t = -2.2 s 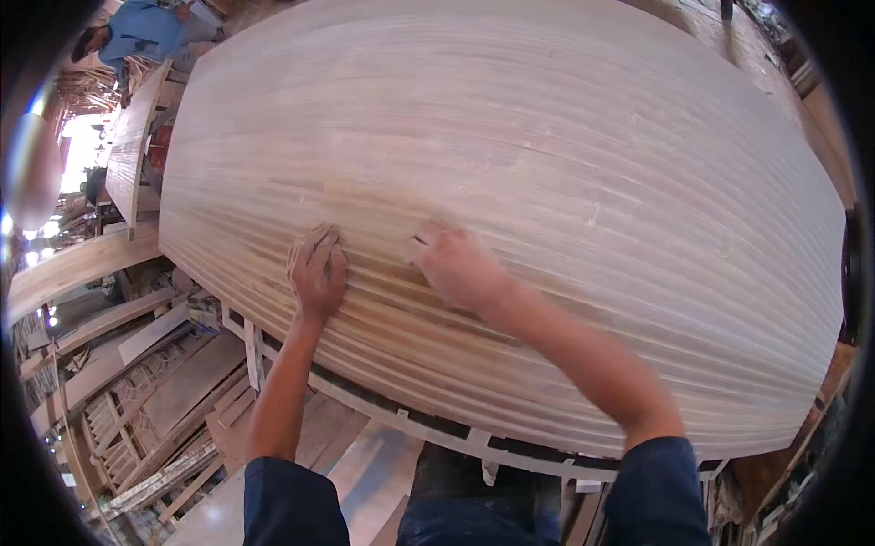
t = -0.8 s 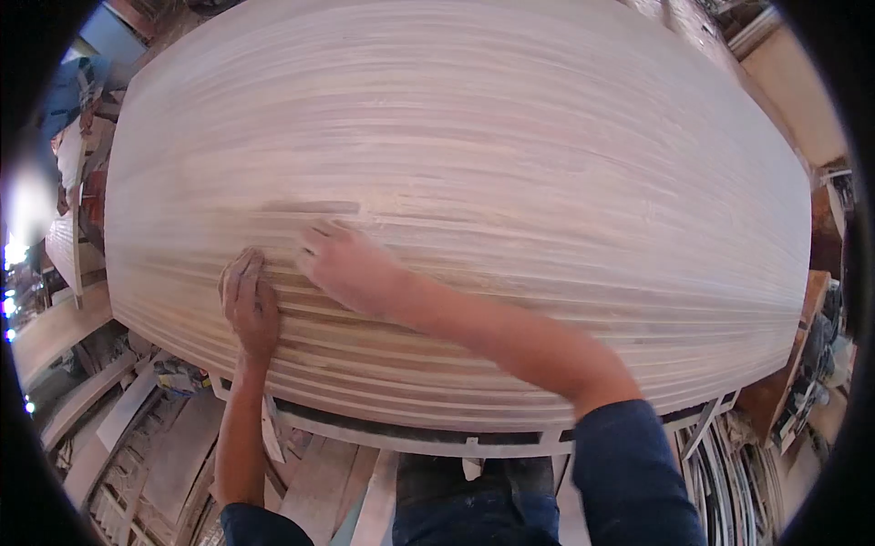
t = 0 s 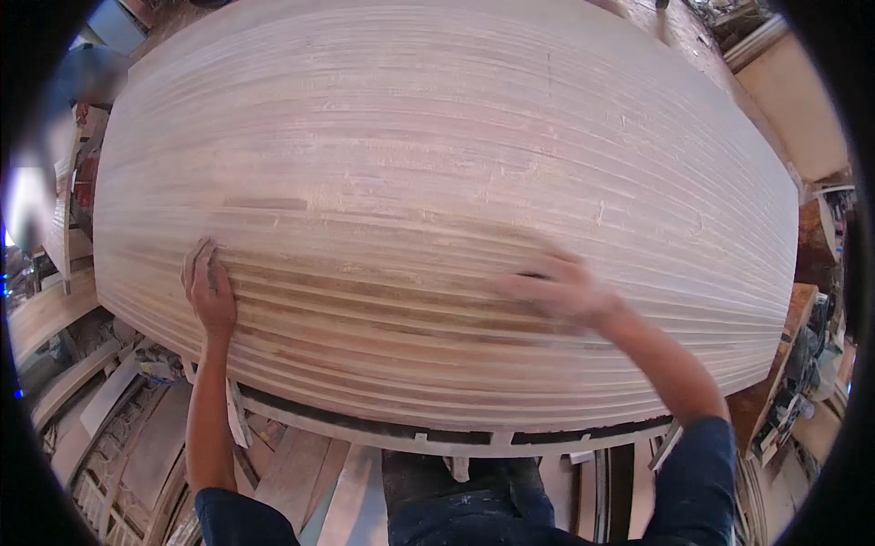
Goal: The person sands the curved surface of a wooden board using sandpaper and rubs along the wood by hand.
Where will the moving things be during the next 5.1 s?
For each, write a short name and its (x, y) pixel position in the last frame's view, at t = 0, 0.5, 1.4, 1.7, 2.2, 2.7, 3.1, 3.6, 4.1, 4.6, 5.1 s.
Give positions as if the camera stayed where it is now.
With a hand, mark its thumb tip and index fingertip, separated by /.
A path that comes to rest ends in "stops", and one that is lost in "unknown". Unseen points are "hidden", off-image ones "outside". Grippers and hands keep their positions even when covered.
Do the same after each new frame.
small folded piece of sandpaper: (530, 280) (277, 242) (284, 248) (194, 232) (438, 263) (152, 234) (107, 225) (115, 225) (113, 223) (109, 218) (91, 220)
left hand: (215, 262)/(213, 243) (215, 262)/(210, 244) (185, 259)/(180, 238) (185, 259)/(180, 237) (152, 251)/(147, 236) (124, 253)/(119, 238) (102, 260)/(95, 254) stops
right hand: (521, 297)/(499, 285) (287, 259)/(272, 252) (298, 264)/(271, 255) (204, 248)/(186, 240) (432, 280)/(416, 273) (155, 237)/(150, 237) (106, 227)/(107, 226) (118, 229)/(110, 227) (118, 231)/(108, 232) (109, 229)/(110, 225) (93, 229)/(94, 228)

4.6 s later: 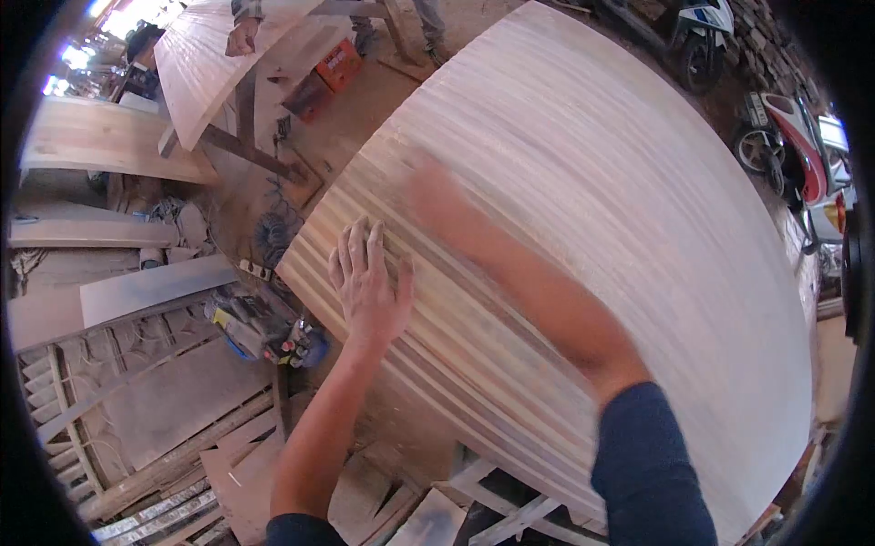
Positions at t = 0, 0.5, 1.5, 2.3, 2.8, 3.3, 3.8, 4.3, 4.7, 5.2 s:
small folded piece of sandpaper: (418, 177) (371, 141) (720, 468) (615, 349) (367, 140) (686, 424) (710, 522) (683, 490) (635, 369) (655, 385)
left hand: (403, 258)/(377, 223) (398, 256)/(378, 222) (670, 433)/(665, 407) (469, 253)/(467, 231) (388, 206)/(369, 179) (517, 296)/(514, 264) (706, 492)/(709, 483) (691, 494)/(685, 482) (633, 377)/(643, 372) (645, 401)/(660, 401)
right hand: (407, 196)/(407, 188) (367, 161)/(364, 158) (711, 473)/(715, 468) (613, 361)/(602, 349) (357, 152)/(360, 149) (677, 432)/(676, 422) (710, 515)/(716, 509) outside/(650, 544) (609, 534)/(621, 527) (614, 534)/(619, 529)

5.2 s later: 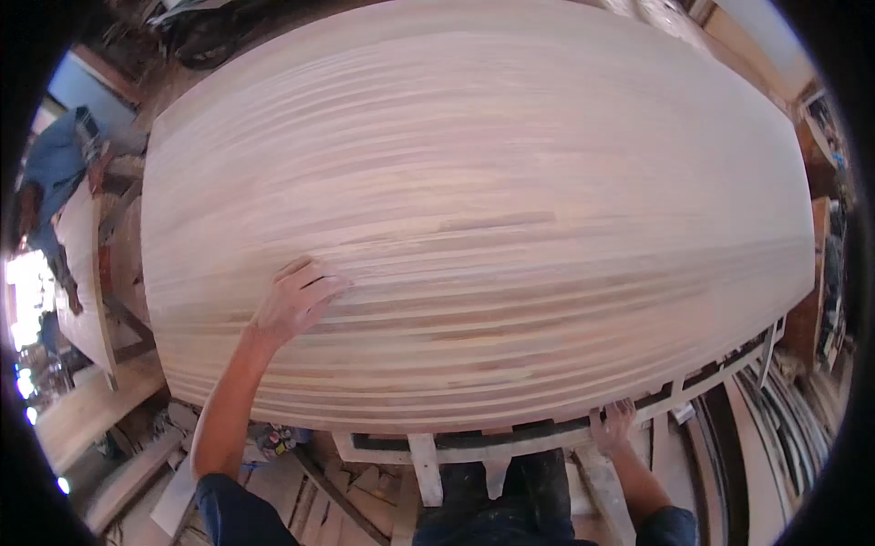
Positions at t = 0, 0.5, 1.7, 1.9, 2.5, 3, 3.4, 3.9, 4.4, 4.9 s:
small folded piece of sandpaper: (320, 280) (467, 261) (698, 244) (663, 248) (722, 239) stops
left hand: (337, 297)/(352, 283) (471, 279)/(494, 270) (694, 252)/(701, 249) (663, 256)/(672, 251) (720, 250)/(730, 244) (729, 250)/(735, 246) (723, 250)/(727, 245) (723, 247)/(728, 245) (730, 249)/(735, 247) (731, 247)/(732, 245)
right hand: (596, 408)/(599, 398) (597, 405)/(601, 398) (603, 407)/(610, 400) (610, 403)/(617, 395) (605, 411)/(613, 400) (746, 363)/(747, 360) (744, 344)/(748, 338) (743, 344)/(746, 331) (736, 347)/(735, 338) (735, 348)/(734, 340)

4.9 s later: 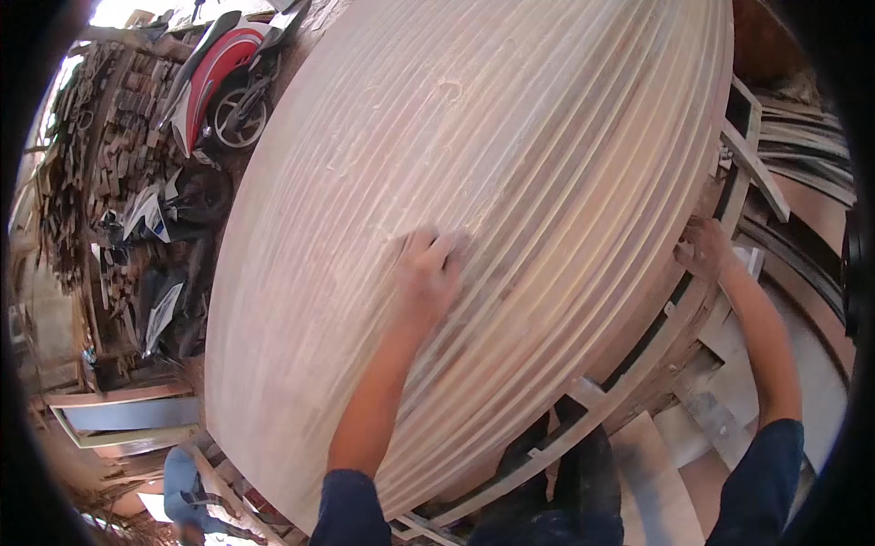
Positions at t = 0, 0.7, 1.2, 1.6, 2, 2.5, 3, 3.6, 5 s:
small folded piece of sandpaper: (447, 248) (462, 228) (491, 183) (409, 316) (462, 239) (512, 163) (515, 159) (453, 249) (376, 363)
left hand: (463, 243)/(465, 235) (473, 233)/(478, 218) (500, 189)/(505, 176) (428, 315)/(431, 291) (469, 251)/(477, 228) (509, 192)/(515, 169) (520, 173)/(530, 149) (464, 258)/(472, 232) (387, 357)/(382, 348)

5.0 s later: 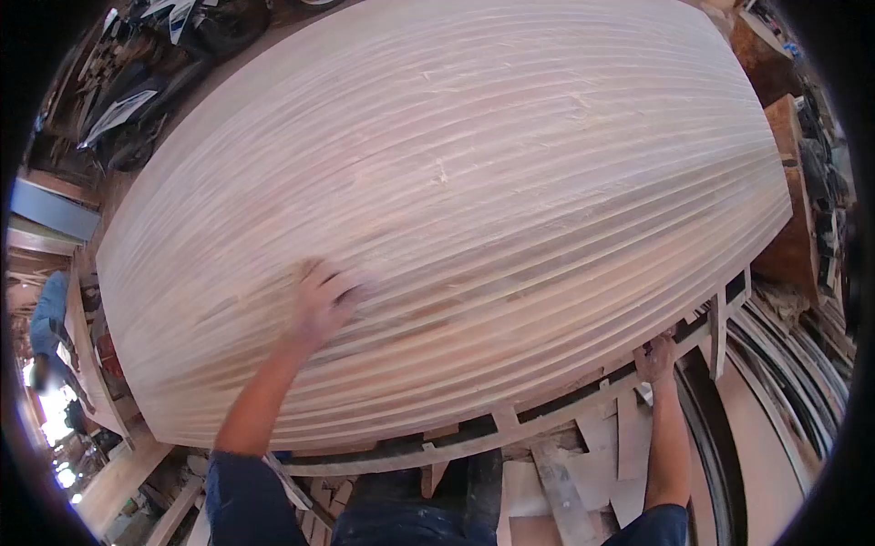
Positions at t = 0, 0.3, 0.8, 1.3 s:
small folded piece of sandpaper: (346, 291) (439, 246) (436, 251) (388, 258)
left hand: (359, 290)/(363, 279) (458, 262)/(464, 254) (441, 260)/(452, 250) (412, 275)/(412, 264)

